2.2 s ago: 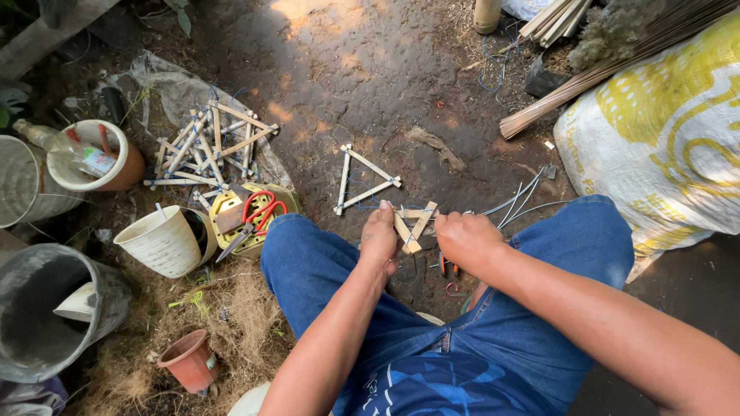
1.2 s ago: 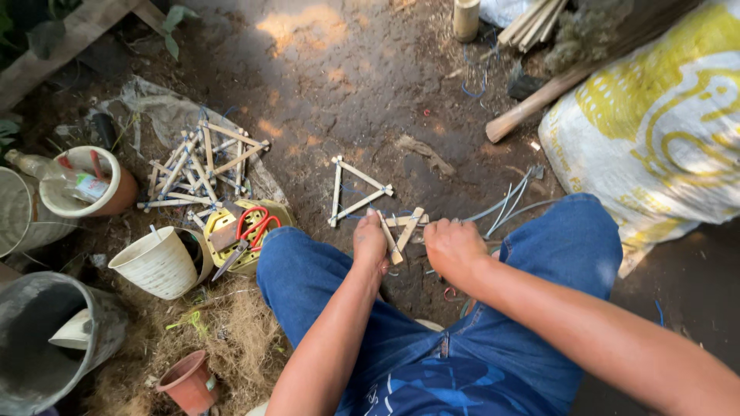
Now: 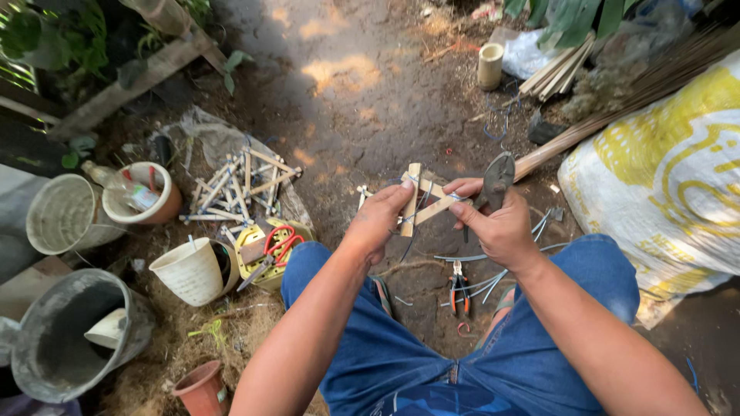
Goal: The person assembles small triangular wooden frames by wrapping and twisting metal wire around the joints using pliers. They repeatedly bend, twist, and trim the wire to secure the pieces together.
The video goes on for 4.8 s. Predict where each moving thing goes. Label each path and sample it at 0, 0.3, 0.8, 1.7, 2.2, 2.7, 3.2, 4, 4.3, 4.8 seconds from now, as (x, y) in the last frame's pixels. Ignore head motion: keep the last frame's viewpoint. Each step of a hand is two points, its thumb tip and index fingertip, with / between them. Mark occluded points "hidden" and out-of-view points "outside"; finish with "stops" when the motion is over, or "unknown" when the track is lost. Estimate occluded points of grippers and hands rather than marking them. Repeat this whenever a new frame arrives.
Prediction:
small triangular frame of flat wooden slats: (424, 201) (429, 155) (452, 139) (462, 153) (437, 193) (432, 212) (432, 213) (412, 216) (404, 213) (416, 221)
grey metal pliers: (493, 191) (506, 154) (540, 165) (562, 164) (533, 177) (519, 192) (512, 190) (489, 205) (450, 255) (437, 264)
piece of metal wire: (407, 238) (412, 196) (430, 191) (433, 205) (419, 233) (409, 249) (412, 255) (406, 256) (400, 251) (409, 259)
left hand: (408, 184)/(427, 196) (396, 149)/(420, 165) (370, 176)/(416, 162) (393, 213)/(407, 195) (419, 202)/(445, 197) (417, 213)/(440, 207) (424, 226)/(438, 214) (405, 200)/(417, 227) (390, 201)/(408, 225) (404, 213)/(418, 228)
right hand: (458, 205)/(461, 193) (464, 169)/(470, 156) (484, 162)/(498, 149) (503, 171)/(516, 157) (484, 195)/(490, 179) (477, 213)/(482, 198) (475, 211)/(475, 199) (467, 215)/(457, 191) (447, 268)/(442, 267) (415, 273)/(414, 268)

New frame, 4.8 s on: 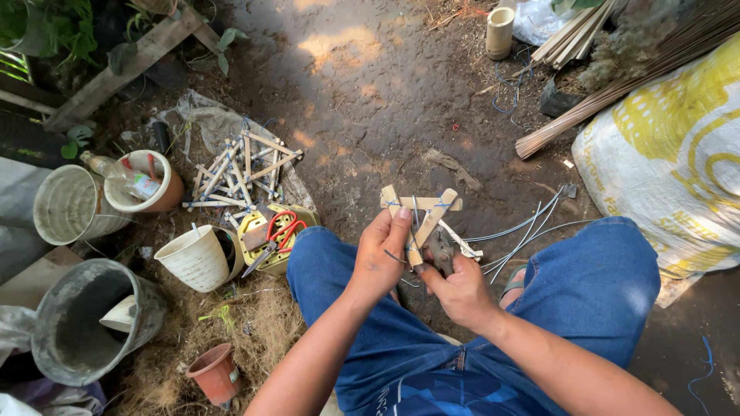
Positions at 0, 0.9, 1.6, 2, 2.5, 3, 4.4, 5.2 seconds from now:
small triangular frame of flat wooden slats: (417, 217) (407, 217) (414, 222) (418, 226) (417, 231) (416, 230) (402, 226) (384, 230)
grey metal pliers: (442, 259) (452, 246) (445, 249) (446, 252) (448, 254) (449, 248) (430, 234) (459, 243)
piece of metal wire: (412, 257) (408, 258) (412, 260) (413, 262) (409, 263) (409, 259) (398, 248) (351, 255)
left hand: (405, 209)/(420, 223) (393, 206)/(408, 216) (399, 211)/(415, 221) (404, 215)/(420, 224) (410, 223)/(420, 231) (410, 223)/(420, 231) (397, 217)/(405, 227) (375, 221)/(389, 228)
right hand: (419, 270)/(417, 264) (447, 261)/(441, 248) (451, 263)/(433, 231) (444, 266)/(439, 245) (451, 263)/(455, 248) (460, 246)/(461, 240) (447, 228)/(448, 224) (466, 255)/(458, 240)

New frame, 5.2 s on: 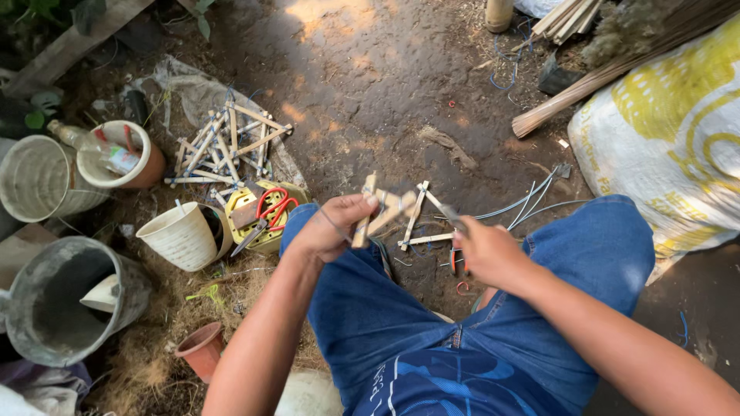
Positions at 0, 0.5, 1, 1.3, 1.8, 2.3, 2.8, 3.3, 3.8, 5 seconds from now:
small triangular frame of flat wooden slats: (382, 209) (380, 223) (390, 227) (389, 224) (393, 191) (408, 235) (419, 252) (417, 250) (422, 257) (429, 261)
grey metal pliers: (457, 224) (461, 222) (449, 237) (481, 215) (472, 217) (470, 241) (471, 261) (456, 267) (455, 262) (457, 254)
piece of metal wire: (347, 235) (336, 241) (343, 238) (340, 236) (352, 226) (382, 249) (387, 262) (424, 239) (425, 249) (433, 247)
left hand: (372, 200)/(386, 208) (371, 209)/(387, 221) (388, 209)/(398, 227) (383, 209)/(397, 224) (380, 184)/(393, 191) (399, 229)/(411, 231) (411, 250)/(415, 245) (411, 245)/(420, 246) (420, 252)/(424, 250) (421, 264)/(418, 259)
right hand: (463, 236)/(456, 221) (449, 234)/(431, 224) (440, 245)/(424, 235) (470, 232)/(459, 231) (461, 232)/(455, 213) (467, 253)/(444, 236) (483, 278)/(448, 248) (467, 281)/(445, 280) (456, 279)/(446, 280) (463, 274)/(449, 259)

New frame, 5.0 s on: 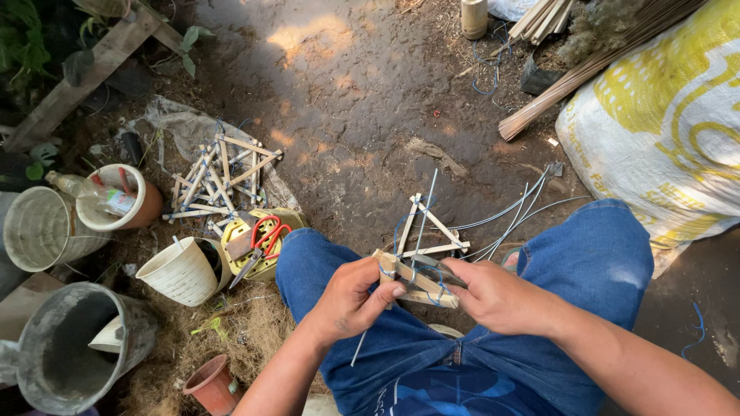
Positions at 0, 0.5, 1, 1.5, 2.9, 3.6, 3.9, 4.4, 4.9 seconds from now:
small triangular frame of flat wooden slats: (410, 283) (409, 279) (408, 267) (383, 266) (396, 281) (396, 280) (399, 283) (402, 277) (408, 269)
grey metal pliers: (441, 270) (436, 271) (435, 260) (466, 288) (465, 260) (439, 268) (429, 272) (430, 269) (434, 257)
piece of metal wire: (413, 268) (411, 264) (413, 253) (374, 289) (400, 267) (399, 269) (402, 270) (406, 260) (410, 250)
left hand: (402, 287)/(400, 282) (403, 284)/(403, 281) (406, 265)/(411, 272) (373, 259)/(390, 267) (388, 284)/(391, 281) (390, 286)/(396, 282) (392, 288)/(399, 280) (397, 282)/(402, 281) (408, 267)/(399, 284)
right hand: (448, 290)/(433, 276) (454, 292)/(434, 272) (448, 282)/(436, 265) (468, 295)/(452, 292) (464, 276)/(441, 267) (450, 288)/(430, 284) (446, 291)/(418, 271) (436, 284)/(418, 271) (447, 276)/(429, 263)

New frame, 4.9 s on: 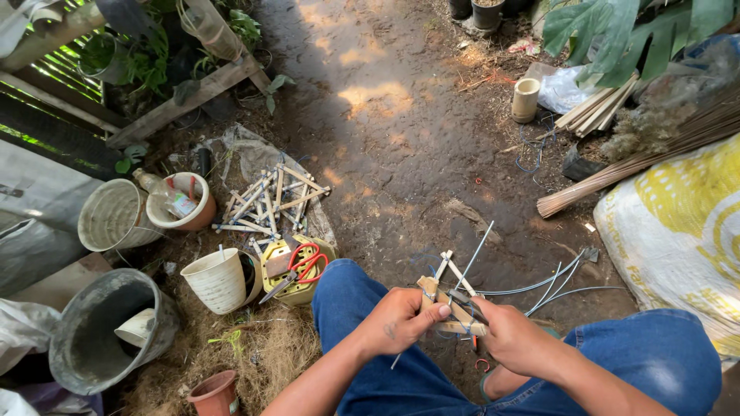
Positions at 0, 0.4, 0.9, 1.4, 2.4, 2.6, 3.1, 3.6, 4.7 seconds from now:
small triangular frame of flat wooden slats: (446, 311) (446, 307) (454, 307) (450, 302) (446, 307) (447, 305) (454, 275) (445, 278) (439, 279)
grey metal pliers: (469, 307) (469, 303) (478, 308) (475, 302) (479, 311) (475, 306) (478, 279) (469, 278) (461, 274)
piece of metal wire: (451, 294) (452, 293) (458, 294) (453, 292) (452, 294) (452, 291) (461, 259) (459, 251) (449, 256)
left hand: (447, 309)/(434, 324) (448, 304)/(425, 325) (452, 311)/(455, 317) (452, 307)/(452, 309) (445, 316)/(448, 308) (442, 312)/(444, 305) (456, 275)/(433, 289) (447, 269)/(444, 288) (441, 269)/(443, 288)
right hand: (480, 329)/(464, 312) (484, 323)/(469, 302) (485, 328)/(461, 308) (483, 325)/(471, 311) (485, 326)/(464, 299) (488, 325)/(464, 299) (482, 297)/(486, 292) (476, 292)/(479, 286) (478, 280)/(476, 276)

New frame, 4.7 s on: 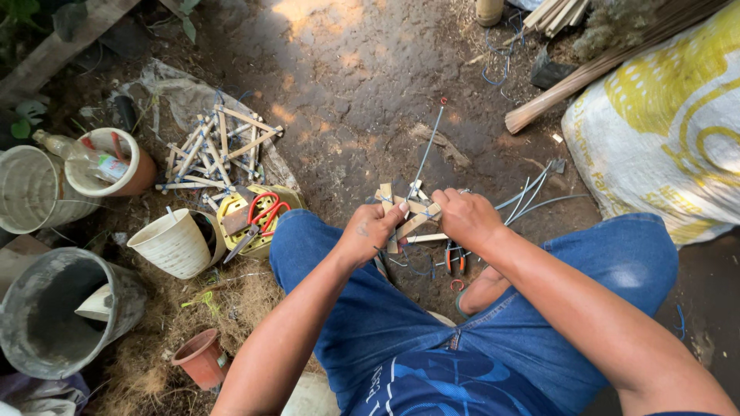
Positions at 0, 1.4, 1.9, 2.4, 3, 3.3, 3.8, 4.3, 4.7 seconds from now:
small triangular frame of flat wooden slats: (405, 215) (405, 255) (413, 259) (420, 260) (413, 226) (403, 220) (415, 230) stops
grey metal pliers: (428, 206) (459, 229) (466, 238) (464, 279) (520, 198) (485, 226) (467, 234) (455, 236) (457, 238)
piece of metal wire: (413, 190) (459, 240) (442, 253) (439, 252) (428, 207) (410, 196) (434, 216) (440, 220) (440, 220)
left hand: (405, 205)/(410, 224) (400, 267)/(409, 232) (401, 267)/(411, 241) (412, 251)/(420, 233) (412, 240)/(411, 217) (406, 231)/(403, 211) (419, 244)/(416, 232) (421, 248)/(421, 231) (425, 250)/(425, 238)
right hand: (445, 210)/(443, 206) (485, 239)/(459, 203) (462, 264)/(455, 262) (470, 287)/(462, 240) (500, 217)/(497, 209) (479, 235)/(464, 218) (469, 247)/(451, 208) (468, 256)/(446, 214) (464, 257)/(450, 216)

